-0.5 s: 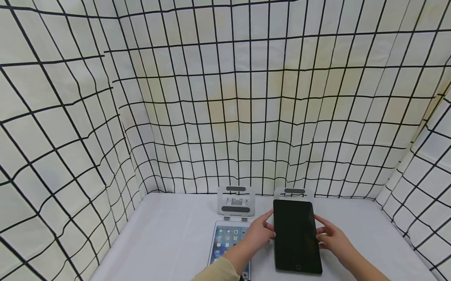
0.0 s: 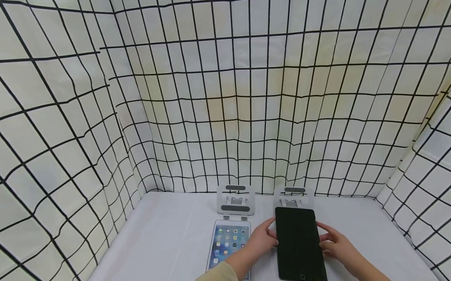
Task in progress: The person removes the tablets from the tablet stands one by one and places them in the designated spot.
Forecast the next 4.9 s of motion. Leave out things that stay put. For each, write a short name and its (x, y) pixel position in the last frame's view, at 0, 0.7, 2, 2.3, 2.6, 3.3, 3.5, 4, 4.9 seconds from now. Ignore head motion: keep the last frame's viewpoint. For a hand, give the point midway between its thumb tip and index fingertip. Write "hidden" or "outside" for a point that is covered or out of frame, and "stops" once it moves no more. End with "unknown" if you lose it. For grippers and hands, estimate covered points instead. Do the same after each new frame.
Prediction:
black tablet: (299, 243) (302, 251) (305, 256) stops
left hand: (267, 229) (271, 237) (274, 244) stops
right hand: (309, 232) (311, 240) (313, 244) (315, 245) (314, 245) stops

